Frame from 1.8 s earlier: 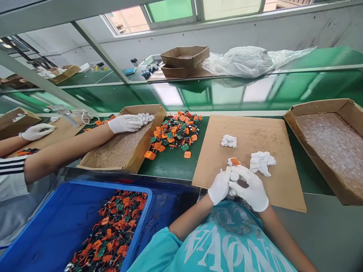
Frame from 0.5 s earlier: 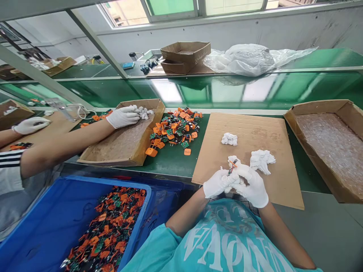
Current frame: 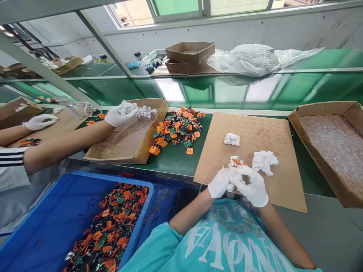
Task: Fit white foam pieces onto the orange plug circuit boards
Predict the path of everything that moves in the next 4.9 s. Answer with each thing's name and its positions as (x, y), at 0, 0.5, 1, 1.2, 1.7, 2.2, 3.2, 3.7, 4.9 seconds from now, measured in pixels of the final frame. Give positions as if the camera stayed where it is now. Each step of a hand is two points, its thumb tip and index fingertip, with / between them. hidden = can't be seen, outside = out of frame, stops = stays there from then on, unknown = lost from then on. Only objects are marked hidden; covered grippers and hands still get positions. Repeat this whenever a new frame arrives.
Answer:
orange plug circuit board: (237, 164) (234, 165) (227, 169) (225, 169) (227, 164) (229, 163) (228, 161) (230, 162) (226, 167)
left hand: (234, 168)/(231, 182) (232, 172)/(231, 185) (236, 174)/(239, 172) (236, 174)/(238, 174) (234, 170)/(237, 180) (227, 165)/(233, 181) (224, 162)/(232, 179) (236, 172)/(233, 182) (237, 171)/(233, 180)
right hand: (233, 179)/(236, 172) (234, 172)/(235, 175) (237, 175)/(237, 167) (236, 177)/(235, 168) (232, 178)/(230, 165) (228, 180)/(229, 167) (229, 177)/(229, 169) (230, 178)/(231, 170) (232, 178)/(231, 166)

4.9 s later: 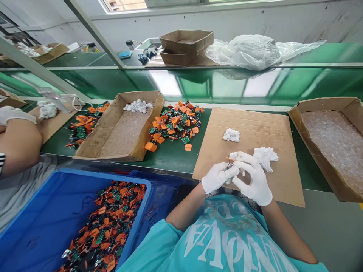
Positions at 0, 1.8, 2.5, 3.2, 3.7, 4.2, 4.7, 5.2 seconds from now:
orange plug circuit board: (230, 165) (201, 97) stops
left hand: (238, 168)/(234, 177) (210, 144)/(216, 140) (233, 160)/(233, 146) (233, 159)/(229, 153) (227, 154)/(225, 146) (232, 147)/(238, 128) (231, 143)/(238, 129) (252, 161)/(256, 148)

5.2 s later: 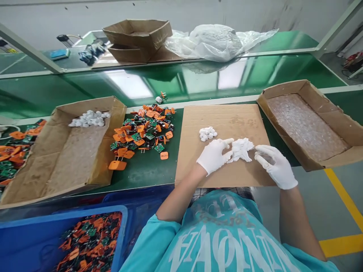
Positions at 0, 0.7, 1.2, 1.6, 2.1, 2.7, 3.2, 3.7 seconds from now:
large lump of white foam putty: (241, 150) (243, 150) (244, 147) (249, 148) (246, 149) stops
left hand: (231, 154)/(233, 140) (240, 148)/(242, 139) (240, 149)/(242, 136) (235, 154)/(249, 140) (236, 158)/(240, 139) (250, 156)/(248, 141) stops
right hand: (257, 157)/(255, 148) (251, 143)/(247, 138) (248, 146)/(246, 140) (256, 151)/(252, 147) (257, 156)/(255, 149) (251, 147)/(250, 142) (253, 152)/(247, 148) (256, 152)/(255, 148)

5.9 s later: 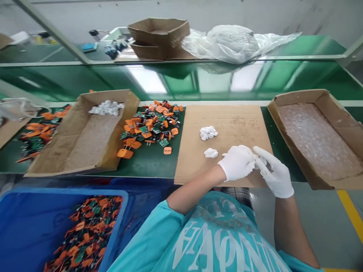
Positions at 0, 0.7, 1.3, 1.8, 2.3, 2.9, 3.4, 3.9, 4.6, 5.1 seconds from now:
orange plug circuit board: (167, 150) (168, 148) (201, 157) (203, 169) (204, 168) (204, 159) (199, 152) (204, 148) (194, 159) (198, 154)
large lump of white foam putty: (250, 157) (232, 158) (237, 160) stops
left hand: (252, 162)/(250, 166) (169, 139)/(161, 137) (197, 158)/(201, 144) (205, 166)/(205, 153) (199, 158)/(208, 157) (198, 162)/(211, 160) (200, 157)/(209, 166) (194, 149)/(203, 173) (214, 162)/(213, 159) (214, 165)/(209, 171)
right hand: (257, 162)/(255, 149) (248, 154)/(251, 145) (213, 162)/(210, 154) (204, 166)/(204, 164) (211, 160)/(204, 153) (209, 161)/(205, 152) (206, 165)/(201, 154) (202, 170)/(200, 158) (211, 163)/(209, 155) (204, 169)/(199, 158)

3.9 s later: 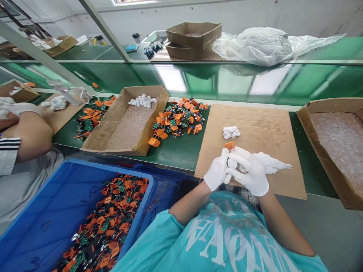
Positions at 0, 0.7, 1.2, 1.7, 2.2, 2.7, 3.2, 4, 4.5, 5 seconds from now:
orange plug circuit board: (230, 147) (221, 156) (225, 153) (225, 153) (228, 155) (224, 163) (228, 155) stops
left hand: (223, 147)/(227, 172) (243, 162)/(238, 160) (242, 165)/(233, 171) (233, 158)/(232, 172) (231, 167)/(233, 174) (240, 165)/(242, 152) (234, 160)/(232, 174) (231, 156)/(233, 177) (238, 161)/(236, 173) (230, 159)/(231, 175)
right hand: (228, 168)/(227, 156) (238, 162)/(239, 155) (231, 168)/(229, 156) (230, 171)/(229, 160) (234, 172)/(231, 169) (239, 167)/(238, 158) (233, 170)/(234, 157) unknown

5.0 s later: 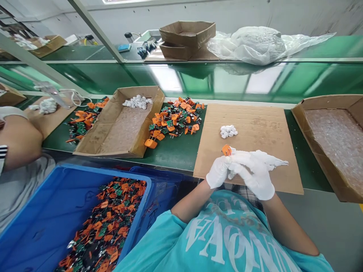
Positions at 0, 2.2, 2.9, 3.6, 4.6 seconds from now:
orange plug circuit board: (227, 151) hidden (228, 155) (223, 150) (249, 93)

